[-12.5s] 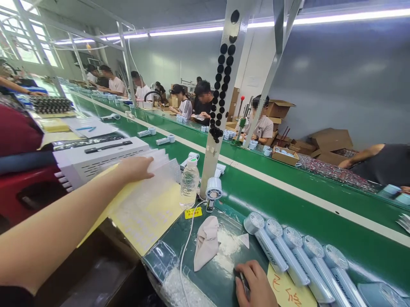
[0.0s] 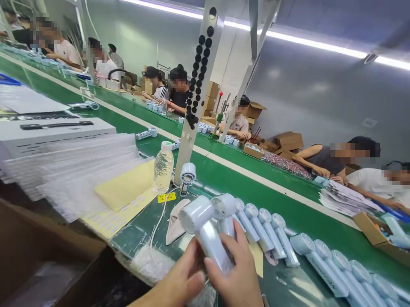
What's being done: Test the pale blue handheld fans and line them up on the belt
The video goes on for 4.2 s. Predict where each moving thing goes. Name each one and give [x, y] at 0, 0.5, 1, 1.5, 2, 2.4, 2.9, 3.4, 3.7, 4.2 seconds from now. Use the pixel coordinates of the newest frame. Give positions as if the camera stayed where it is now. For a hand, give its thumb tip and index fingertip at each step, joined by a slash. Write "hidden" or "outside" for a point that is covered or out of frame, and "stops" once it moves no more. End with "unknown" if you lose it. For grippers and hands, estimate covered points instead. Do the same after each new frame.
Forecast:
pale blue handheld fan: [205, 232] [164, 238] [127, 284] [128, 301] [129, 304] [129, 299] [132, 303] [131, 306] outside [161, 279]
pale blue handheld fan: [225, 215] [186, 226] [153, 259] [147, 273] [156, 267] [157, 263] [155, 269] [157, 265] [154, 260] [198, 273]
white wiping cloth: [176, 222] [179, 222] [182, 222] [168, 234] [174, 232] [184, 235] [169, 235] [175, 228] [183, 208] [183, 208]
white charging cable: [152, 239] [152, 239] [152, 239] [152, 239] [152, 239] [152, 239] [152, 239] [152, 239] [152, 239] outside
left hand: [194, 258]/[205, 240] [168, 232]/[178, 234] [133, 267]/[149, 279] [132, 270]/[145, 285] [138, 271]/[150, 284] [137, 269]/[151, 280] [134, 275]/[151, 283] [136, 275]/[153, 282] [115, 287]/[139, 282] [170, 275]/[182, 273]
right hand: [208, 262]/[215, 236] [188, 261]/[181, 254] [186, 216]/[182, 217] [169, 243]/[160, 251] [172, 238]/[167, 250] [191, 239]/[186, 253] [168, 239]/[169, 231] [169, 228]/[168, 229] [208, 225]/[210, 225] [198, 272]/[198, 272]

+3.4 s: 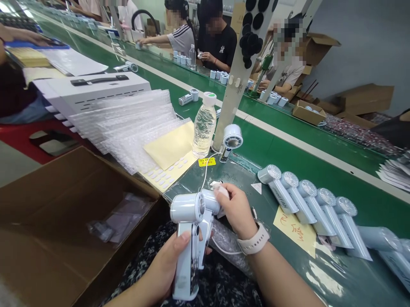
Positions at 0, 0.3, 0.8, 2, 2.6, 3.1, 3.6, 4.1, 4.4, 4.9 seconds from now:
pale blue handheld fan: [186, 239] [174, 243] [237, 249] [235, 205] [217, 211] [225, 231] [250, 215] [253, 239] [252, 242] [242, 231]
pale blue handheld fan: [207, 220] [205, 218] [254, 242] [257, 197] [244, 199] [241, 204] [291, 224] [292, 246] [281, 239] [277, 237]
white wiping cloth: [220, 190] [228, 171] stops
white charging cable: [224, 252] [224, 252] [252, 285] [222, 272] [226, 281] [231, 294] [252, 267] hidden hidden hidden
left hand: [191, 228]/[203, 231] [177, 239]/[193, 231] [236, 252]/[241, 243] [212, 190]/[238, 202] [195, 195]/[226, 211] [192, 221]/[234, 220] [259, 224]/[257, 224] [270, 270]/[264, 246] [264, 287]/[263, 252] [255, 249]/[253, 231]
right hand: [213, 189]/[211, 188] [255, 192]/[255, 192] [248, 236]/[246, 234] [231, 260]/[230, 276] [242, 276]/[224, 282] [240, 256]/[230, 273] [284, 255]/[267, 220] [292, 262]/[274, 239] [281, 260]/[263, 235] [278, 254]/[260, 236]

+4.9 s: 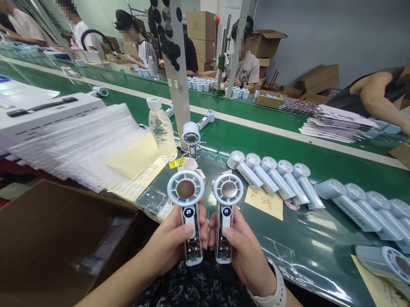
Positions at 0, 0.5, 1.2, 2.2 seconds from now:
left hand: [196, 224]/[203, 211] [199, 219]/[204, 218] [204, 220]/[204, 208] [191, 228]/[205, 218]
right hand: [224, 224]/[215, 215] [227, 218]/[217, 220] [227, 224]/[217, 220] [240, 206]/[222, 214]

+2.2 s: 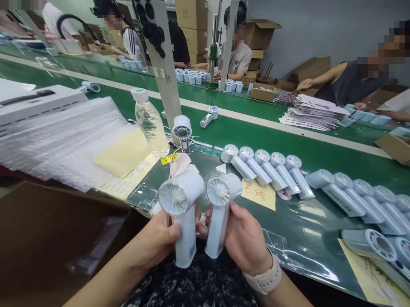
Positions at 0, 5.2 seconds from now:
pale blue handheld fan: [209, 117] [234, 123]
right hand: [231, 200]/[214, 209] [227, 132]/[229, 128]

